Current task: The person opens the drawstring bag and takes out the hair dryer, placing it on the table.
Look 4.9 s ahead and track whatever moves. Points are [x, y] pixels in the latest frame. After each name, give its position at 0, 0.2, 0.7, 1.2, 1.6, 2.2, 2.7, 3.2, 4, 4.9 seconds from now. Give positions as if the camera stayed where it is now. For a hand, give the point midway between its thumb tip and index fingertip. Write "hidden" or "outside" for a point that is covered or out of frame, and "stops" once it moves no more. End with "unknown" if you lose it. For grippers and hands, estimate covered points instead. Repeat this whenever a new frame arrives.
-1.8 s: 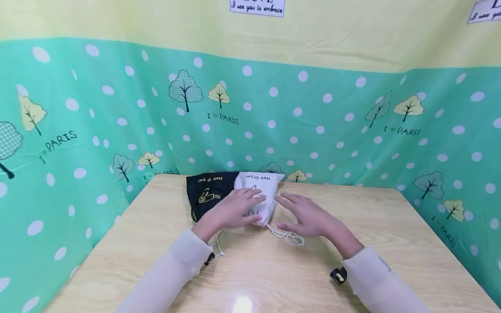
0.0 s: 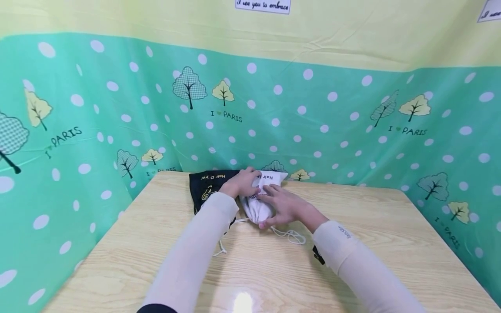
white drawstring bag: [261, 194] [262, 194] [265, 195] [268, 199] [272, 203] [277, 210] [282, 215] [288, 222] [292, 225] [291, 216]
left hand: [258, 182] [259, 182] [262, 184] [266, 187] [269, 190] [275, 197] [278, 202] [283, 210] [285, 212] [275, 204]
right hand: [255, 211] [255, 212] [258, 214] [264, 218] [268, 223] [275, 233] [281, 240] [287, 249] [291, 248] [294, 233]

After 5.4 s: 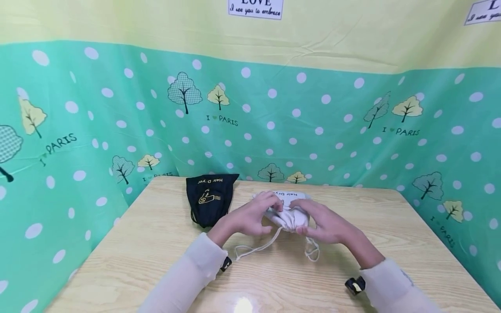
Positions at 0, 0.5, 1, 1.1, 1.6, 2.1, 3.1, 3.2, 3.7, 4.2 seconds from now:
white drawstring bag: [288, 211] [288, 203] [288, 198] stops
left hand: [274, 221] [278, 211] [277, 197] [277, 195] [281, 195] [283, 197] [277, 195] [279, 195] [279, 192] [273, 192]
right hand: [290, 219] [292, 203] [295, 194] [297, 193] [296, 195] [296, 197] [300, 195] stops

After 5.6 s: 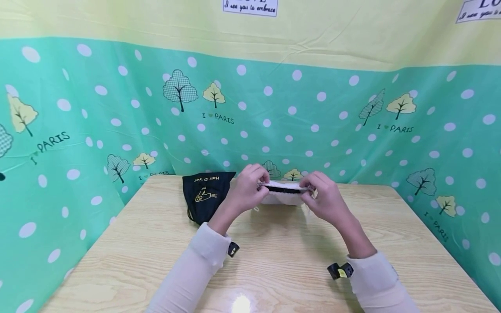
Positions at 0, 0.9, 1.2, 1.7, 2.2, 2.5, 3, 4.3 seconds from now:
left hand: [261, 186] [259, 187] [258, 191] [254, 190] [253, 190] [253, 190] [258, 197] [269, 208]
right hand: [303, 191] [304, 192] [305, 197] [308, 197] [312, 196] [313, 196] [309, 202] [304, 216]

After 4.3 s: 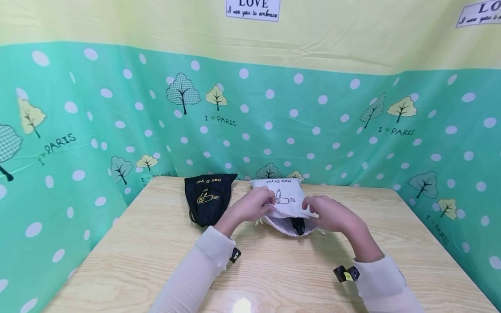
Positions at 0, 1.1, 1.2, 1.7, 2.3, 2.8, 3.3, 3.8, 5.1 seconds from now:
black hair dryer: [297, 224] [293, 218] [293, 218] [293, 219] [296, 218] [305, 218] [314, 213] [314, 209] [322, 209]
left hand: [271, 210] [268, 200] [268, 201] [271, 201] [255, 201] [253, 201] [253, 205] [253, 208] [249, 206]
right hand: [305, 218] [287, 220] [288, 218] [288, 219] [293, 220] [302, 220] [313, 217] [309, 211] [320, 212]

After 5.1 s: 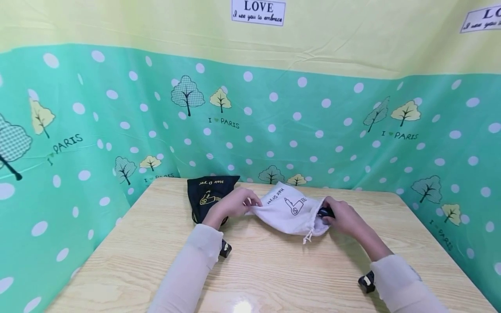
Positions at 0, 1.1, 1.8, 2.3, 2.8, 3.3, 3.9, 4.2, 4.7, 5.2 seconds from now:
white drawstring bag: [289, 210] [291, 212] [287, 215] [290, 215] [290, 214] [289, 217] [289, 220] stops
left hand: [251, 208] [256, 219] [249, 217] [262, 225] [257, 224] [253, 222] [254, 227] [266, 213] [283, 198] [280, 202]

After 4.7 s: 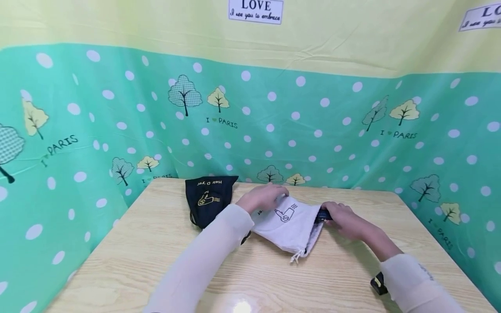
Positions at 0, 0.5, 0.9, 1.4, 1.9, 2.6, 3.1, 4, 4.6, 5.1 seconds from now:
white drawstring bag: [287, 222] [288, 222] [287, 222] [286, 222] [284, 223] [281, 225] [276, 226] [280, 227] [277, 230] [278, 232]
left hand: [281, 198] [279, 202] [275, 201] [272, 201] [267, 202] [275, 201] [264, 203] [281, 205] [275, 205] [284, 210]

